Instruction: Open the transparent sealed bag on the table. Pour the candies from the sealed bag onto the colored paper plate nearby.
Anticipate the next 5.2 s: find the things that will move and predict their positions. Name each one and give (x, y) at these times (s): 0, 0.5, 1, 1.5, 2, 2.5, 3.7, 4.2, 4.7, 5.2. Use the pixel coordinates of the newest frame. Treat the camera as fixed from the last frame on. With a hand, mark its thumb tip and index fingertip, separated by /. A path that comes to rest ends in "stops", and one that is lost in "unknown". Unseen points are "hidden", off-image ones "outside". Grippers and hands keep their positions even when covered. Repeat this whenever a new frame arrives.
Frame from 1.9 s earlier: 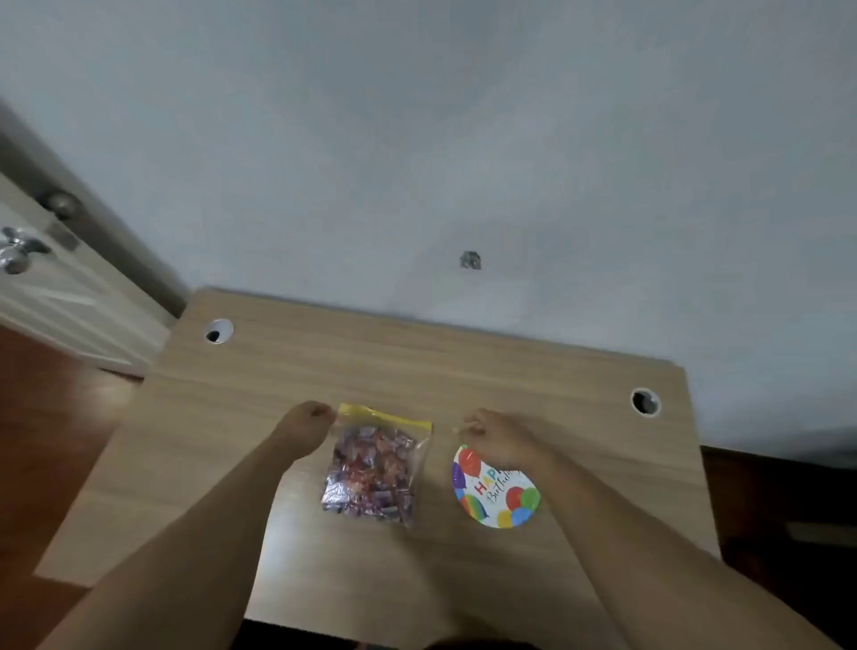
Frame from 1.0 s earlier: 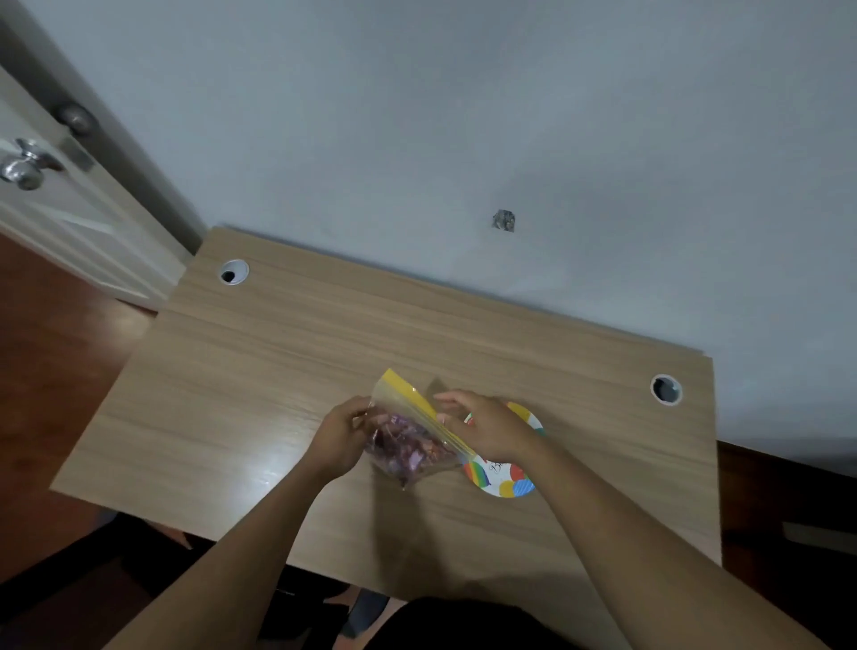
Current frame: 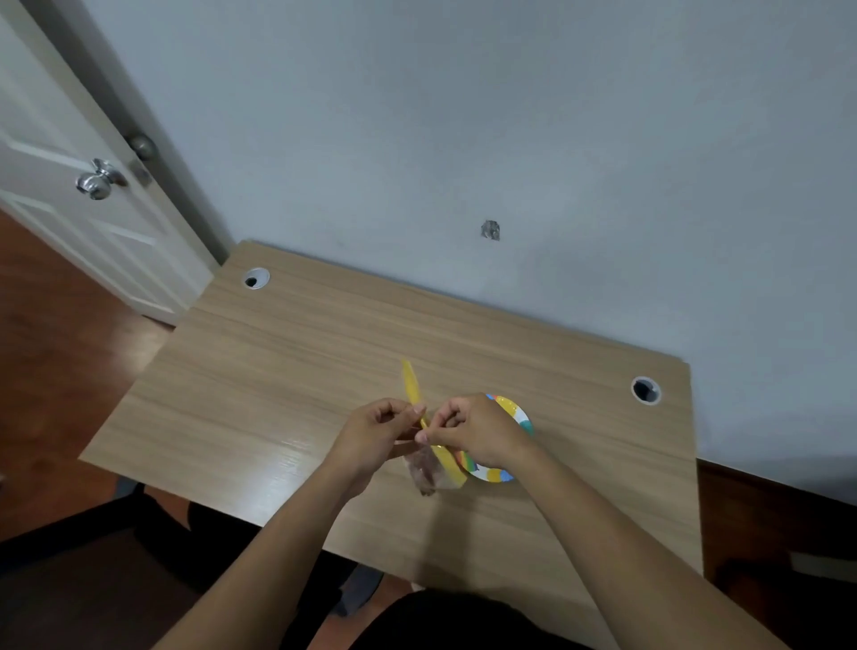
clear candy bag with yellow zip seal: (430, 436) (442, 440) (448, 444) (448, 443) (446, 425) (456, 424) (491, 453) (488, 490) stops
left hand: (422, 407)/(419, 425) (426, 410)/(440, 421) (444, 415)/(452, 435) (437, 421)/(446, 435) (411, 407)/(420, 419) (391, 429)/(397, 448) (482, 424)/(497, 445) (489, 467)/(486, 478) (483, 472)/(474, 494) (485, 469)/(475, 493)
right hand: (419, 439)/(438, 435) (451, 432)/(460, 444) (444, 437)/(456, 449) (450, 429)/(465, 448) (485, 412)/(495, 424) (510, 399)/(518, 401) (512, 445)/(505, 446) (509, 493)/(504, 487) stops

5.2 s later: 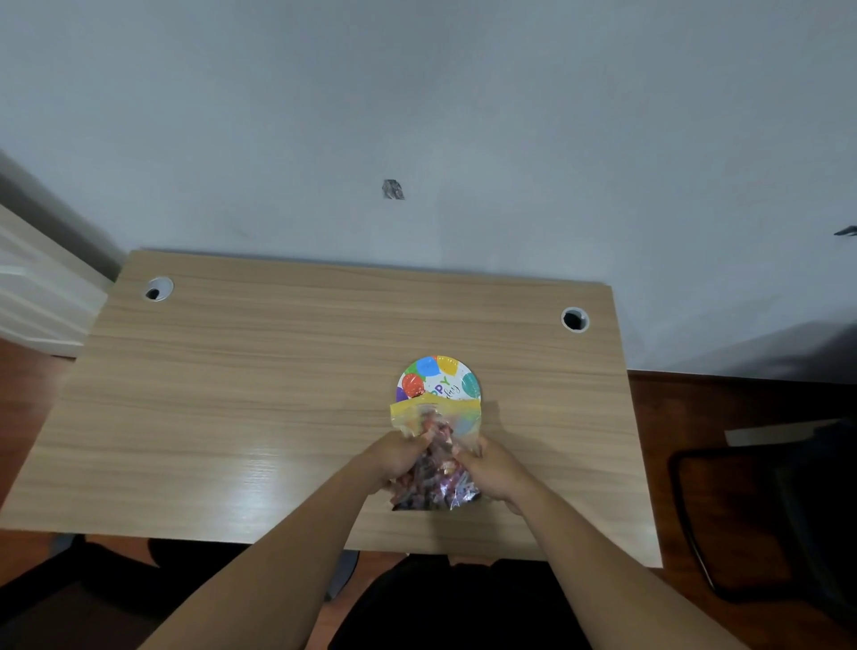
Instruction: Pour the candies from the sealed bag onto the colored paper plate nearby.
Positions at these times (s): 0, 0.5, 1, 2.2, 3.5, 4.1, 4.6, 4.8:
clear candy bag with yellow zip seal: (435, 453) (437, 454) (435, 456) (438, 457) (436, 442) (435, 425) (430, 386) (433, 384)
left hand: (430, 430)/(427, 454) (432, 433)/(426, 456) (430, 439)/(430, 458) (426, 435)/(422, 431) (413, 419)/(415, 440) (401, 399)/(413, 402) (397, 371)/(396, 367) (381, 361)/(389, 366)
right hand: (454, 448)/(451, 446) (451, 449)/(453, 453) (457, 450)/(454, 456) (462, 453)/(464, 457) (457, 442)/(458, 438) (461, 426)/(461, 424) (462, 390)/(459, 384) (466, 380)/(462, 384)

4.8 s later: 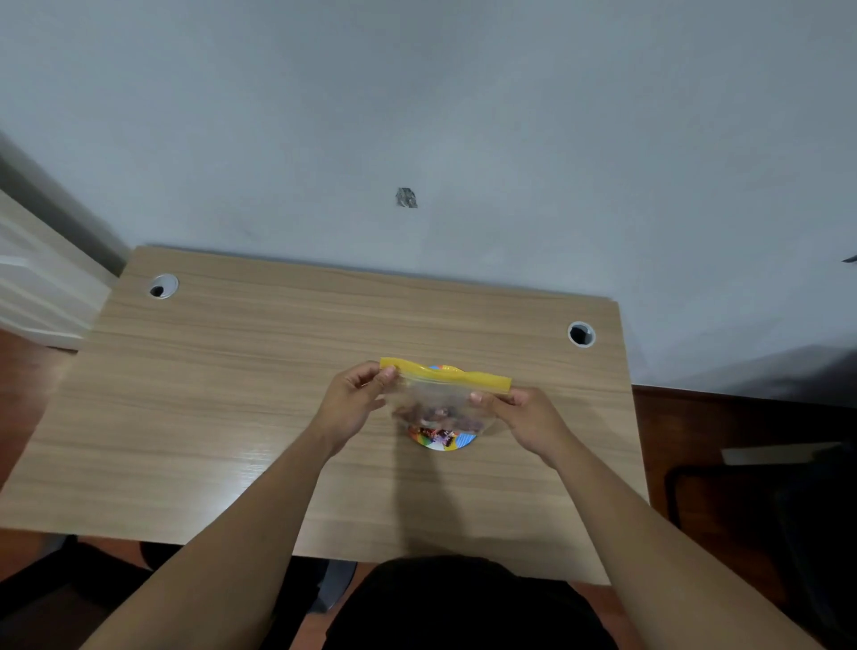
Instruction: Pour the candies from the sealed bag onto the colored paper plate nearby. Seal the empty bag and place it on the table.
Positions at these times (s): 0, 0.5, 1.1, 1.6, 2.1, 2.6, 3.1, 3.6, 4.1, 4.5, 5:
clear candy bag with yellow zip seal: (442, 397) (430, 386) (435, 389) (436, 385) (440, 391) (437, 381) (439, 384) (436, 381) (437, 380) (438, 384) (432, 373)
left hand: (390, 372)/(398, 377) (399, 367)/(394, 372) (424, 370)/(424, 369) (425, 364)/(417, 369) (432, 367)/(427, 369) (433, 366)/(428, 363) (431, 364)/(427, 363) (430, 360)/(426, 359) (427, 363)/(424, 364) (426, 359)/(424, 361) (410, 347)/(413, 350)
right hand: (475, 395)/(471, 398) (473, 390)/(478, 382) (440, 380)/(448, 384) (438, 380)/(445, 381) (438, 375)/(445, 379) (439, 370)/(438, 373) (437, 369)/(441, 374) (436, 365)/(436, 370) (433, 369)/(436, 370) (432, 366)/(439, 369) (425, 357)/(442, 367)

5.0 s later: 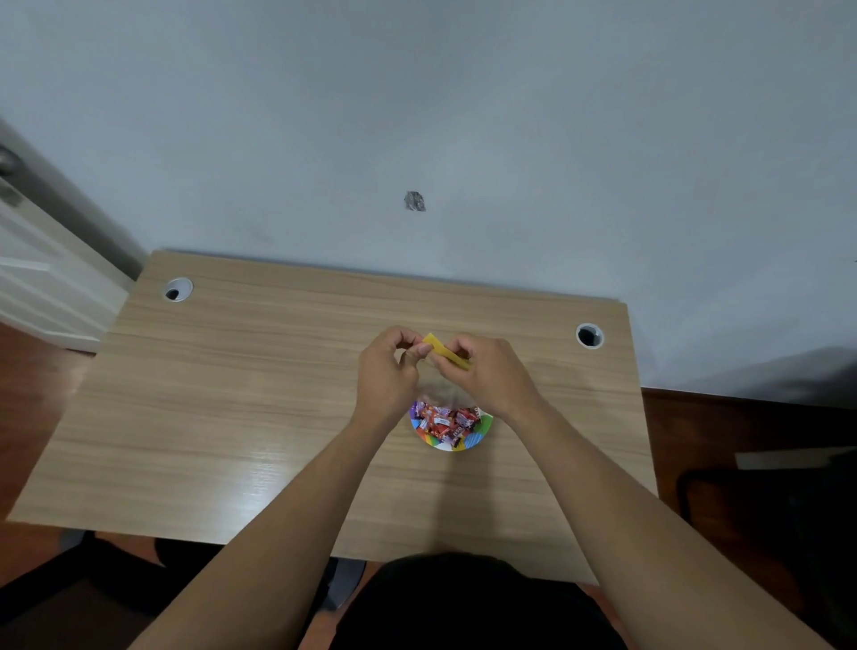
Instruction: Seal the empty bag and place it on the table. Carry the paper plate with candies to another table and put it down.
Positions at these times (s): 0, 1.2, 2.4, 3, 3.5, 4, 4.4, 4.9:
clear candy bag with yellow zip seal: (441, 374) (402, 370) (356, 383) stops
colorful paper plate: (450, 409) (450, 409) (450, 409) (450, 409) (450, 410) (455, 409) (476, 402) (548, 423)
left hand: (418, 348)/(421, 350) (336, 338)/(342, 342) (276, 362)/(279, 356) (384, 380)/(389, 381) (407, 401)/(413, 398) (409, 409)/(413, 404) (429, 400)/(430, 398) (493, 403)/(500, 401)
right hand: (433, 356)/(450, 366) (454, 384)/(463, 388) (419, 379)/(412, 374) (497, 394)/(495, 395) (492, 417)/(492, 417) (497, 416)/(493, 413) (521, 402)/(516, 403) (602, 437)/(597, 431)

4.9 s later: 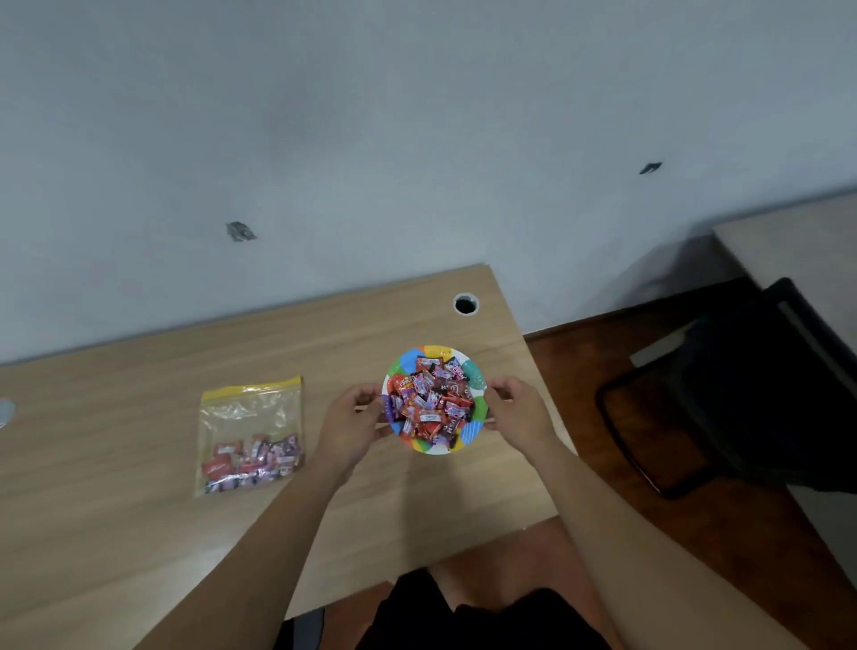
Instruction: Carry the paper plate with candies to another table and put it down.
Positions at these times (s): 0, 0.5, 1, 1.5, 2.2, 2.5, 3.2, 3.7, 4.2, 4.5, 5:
colorful paper plate: (435, 401) (579, 478) (821, 648) outside outside outside outside outside outside outside outside
left hand: (381, 402)/(388, 398) (520, 466)/(531, 466) (749, 600)/(760, 597) outside outside outside outside outside outside outside outside
right hand: (486, 394)/(480, 391) (639, 480)/(631, 478) outside outside outside outside outside outside outside outside outside

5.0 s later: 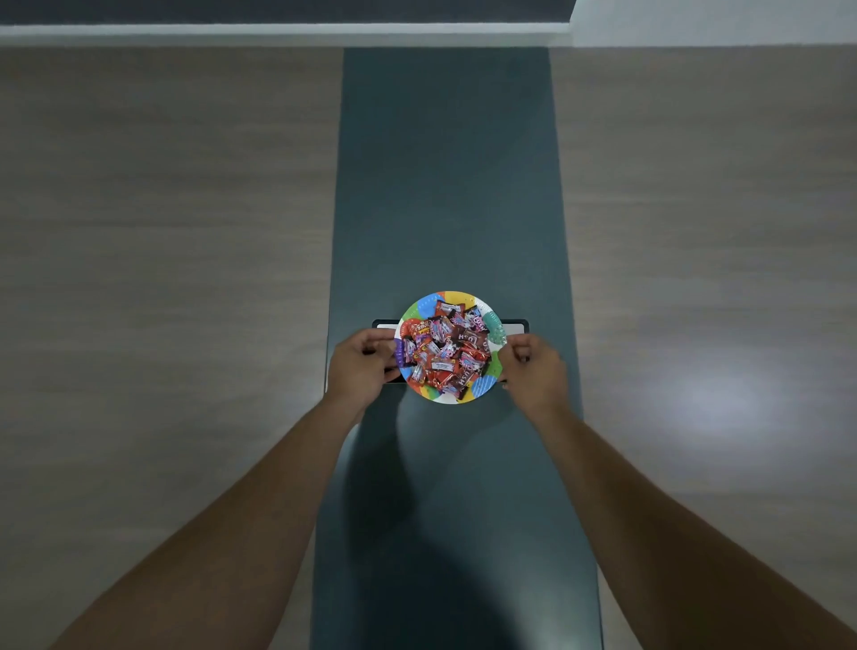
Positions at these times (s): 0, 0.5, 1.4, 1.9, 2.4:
left hand: (389, 346)/(394, 340) (379, 356)/(385, 361) (403, 465)/(380, 420) (402, 468)/(381, 422) (402, 472)/(381, 426)
right hand: (506, 352)/(504, 351) (520, 380)/(520, 372) (503, 455)/(528, 409) (503, 457)/(527, 414) (498, 463)/(522, 420)

